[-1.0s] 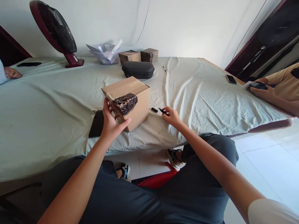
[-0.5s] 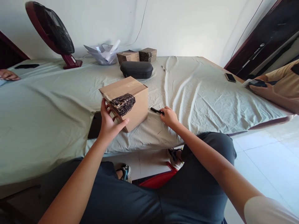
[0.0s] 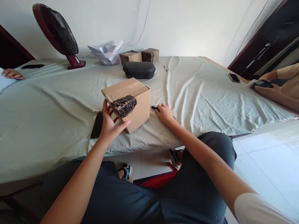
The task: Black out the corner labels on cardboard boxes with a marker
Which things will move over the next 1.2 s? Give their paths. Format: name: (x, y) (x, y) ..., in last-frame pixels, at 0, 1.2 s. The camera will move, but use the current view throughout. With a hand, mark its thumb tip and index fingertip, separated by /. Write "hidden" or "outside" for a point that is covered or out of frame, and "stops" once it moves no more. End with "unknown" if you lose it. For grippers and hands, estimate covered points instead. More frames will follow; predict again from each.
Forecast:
brown cardboard box with scribbled corner: (128, 104) (135, 107)
black marker pen: (159, 110) (164, 114)
left hand: (129, 122)/(107, 99) (108, 110)/(107, 105)
right hand: (156, 110)/(156, 109) (148, 123)/(150, 103)

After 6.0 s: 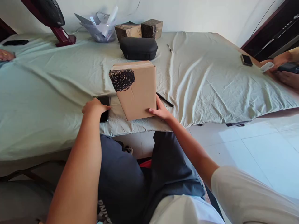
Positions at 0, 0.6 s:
black smartphone: (97, 102) (86, 87)

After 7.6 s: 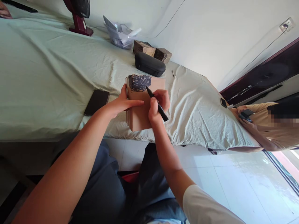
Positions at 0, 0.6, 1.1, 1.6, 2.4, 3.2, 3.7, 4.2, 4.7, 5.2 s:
brown cardboard box with scribbled corner: (143, 101) (143, 97) (142, 94) (143, 91) (140, 92) stops
black marker pen: (157, 105) (182, 117) (169, 115) (163, 110) (165, 111) (166, 112) (166, 111) (167, 111) (168, 112) (174, 116)
black marker cap: hidden (160, 108) (160, 108) (158, 107) (157, 107) (157, 107) (157, 106) (157, 108) (161, 110) (167, 113)
left hand: (144, 102)/(129, 84) (140, 105)/(124, 73) (140, 104)/(124, 70) (139, 102)/(121, 69) (140, 102)/(120, 70) (136, 103)/(119, 71) stops
right hand: (153, 95)/(151, 96) (180, 118)/(175, 112) (169, 117)/(168, 114) (161, 111)/(159, 106) (157, 109)/(155, 107) (159, 110)/(158, 108) (159, 110)/(157, 108) (153, 110)/(158, 111) (156, 108)/(158, 112) (154, 108)/(155, 103)

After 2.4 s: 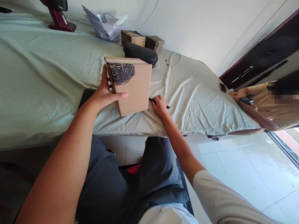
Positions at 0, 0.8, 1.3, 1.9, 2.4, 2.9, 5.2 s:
black marker pen: (159, 103) (161, 103) (160, 103) (160, 103) (162, 104) (167, 106) (167, 106)
black marker cap: (151, 100) (152, 100) (152, 99) (151, 101) (155, 103) (160, 105) (160, 105)
black smartphone: (87, 98) (87, 98) (87, 98) (87, 98) (87, 98) (87, 98) (121, 88)

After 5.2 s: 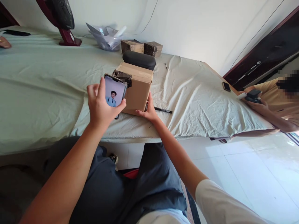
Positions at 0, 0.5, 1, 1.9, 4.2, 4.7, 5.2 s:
brown cardboard box with scribbled corner: hidden (134, 89) (135, 89) (132, 87) (124, 90) (125, 90) hidden
black smartphone: (114, 95) (98, 102) (93, 106) stops
left hand: (121, 101)/(102, 77) (112, 104)/(91, 98) (119, 106)/(119, 103) unknown

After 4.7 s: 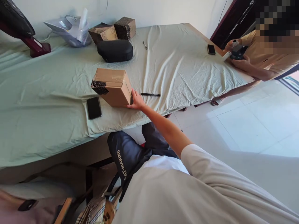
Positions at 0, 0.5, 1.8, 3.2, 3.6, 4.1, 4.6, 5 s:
brown cardboard box with scribbled corner: (113, 87) hidden (127, 94) (141, 93) (141, 93) (136, 93) (117, 77) (119, 79)

